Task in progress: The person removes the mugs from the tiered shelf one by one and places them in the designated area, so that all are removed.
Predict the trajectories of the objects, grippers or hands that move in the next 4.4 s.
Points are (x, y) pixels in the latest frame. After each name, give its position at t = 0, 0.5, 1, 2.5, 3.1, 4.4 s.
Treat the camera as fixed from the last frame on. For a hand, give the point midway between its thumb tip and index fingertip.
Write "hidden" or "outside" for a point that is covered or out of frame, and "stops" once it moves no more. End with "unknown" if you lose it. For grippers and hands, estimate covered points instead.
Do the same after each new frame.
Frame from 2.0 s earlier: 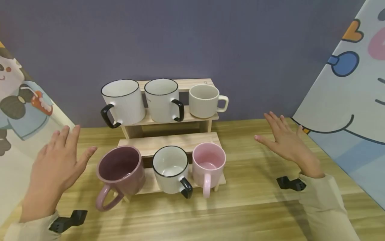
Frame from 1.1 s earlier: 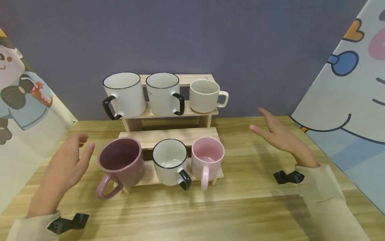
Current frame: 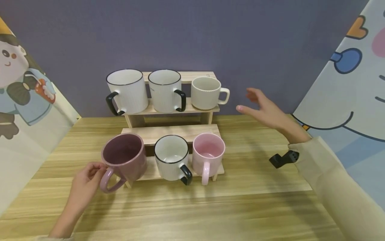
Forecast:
small cream mug: (206, 93) (206, 93) (206, 93) (205, 94) (207, 95) (236, 97)
left hand: (105, 169) (113, 178) (122, 183) (118, 185) stops
right hand: (245, 97) (231, 87) (219, 85) (205, 85) (207, 88) (236, 91)

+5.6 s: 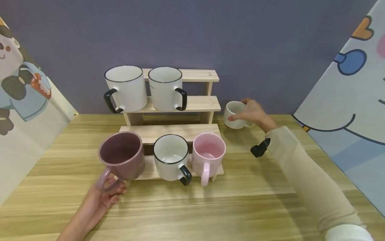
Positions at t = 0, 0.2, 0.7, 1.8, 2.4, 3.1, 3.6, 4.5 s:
small cream mug: (236, 115) (234, 118) (234, 124) (231, 126) stops
right hand: (238, 111) (236, 114) (235, 121) (233, 123) (231, 122) (237, 112) (234, 101) (216, 80)

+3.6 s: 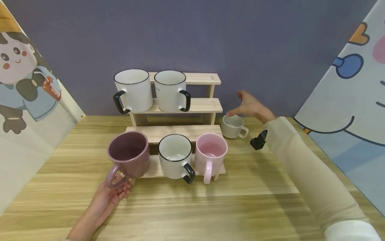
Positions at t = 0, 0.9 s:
right hand: (235, 103) (218, 83)

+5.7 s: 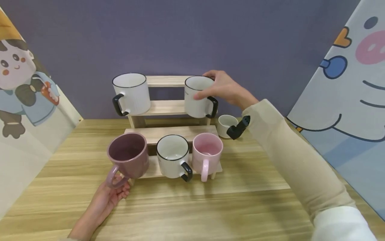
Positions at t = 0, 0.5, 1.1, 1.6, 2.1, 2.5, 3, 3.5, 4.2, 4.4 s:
white mug with black rim and handle: (200, 97) (213, 96) (226, 96) (235, 96) (244, 98) (250, 102) (255, 106) (256, 109) (255, 117) (255, 119)
right hand: (201, 85) (215, 83) (228, 84) (237, 85) (246, 87) (253, 90) (258, 95) (261, 99) (260, 109) (259, 111)

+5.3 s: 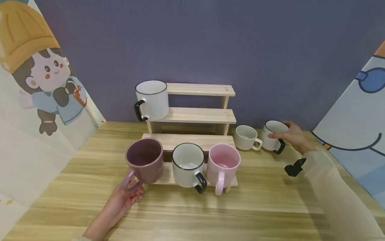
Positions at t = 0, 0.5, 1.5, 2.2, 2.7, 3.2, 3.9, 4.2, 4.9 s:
right hand: (280, 128) (278, 129) (280, 131) (280, 126) (277, 115) (270, 104) (256, 92) (246, 88) (224, 84)

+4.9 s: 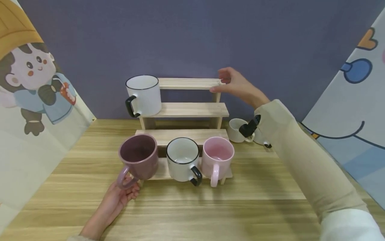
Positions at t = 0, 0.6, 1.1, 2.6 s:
right hand: (216, 79) (195, 73) (178, 75) (143, 82)

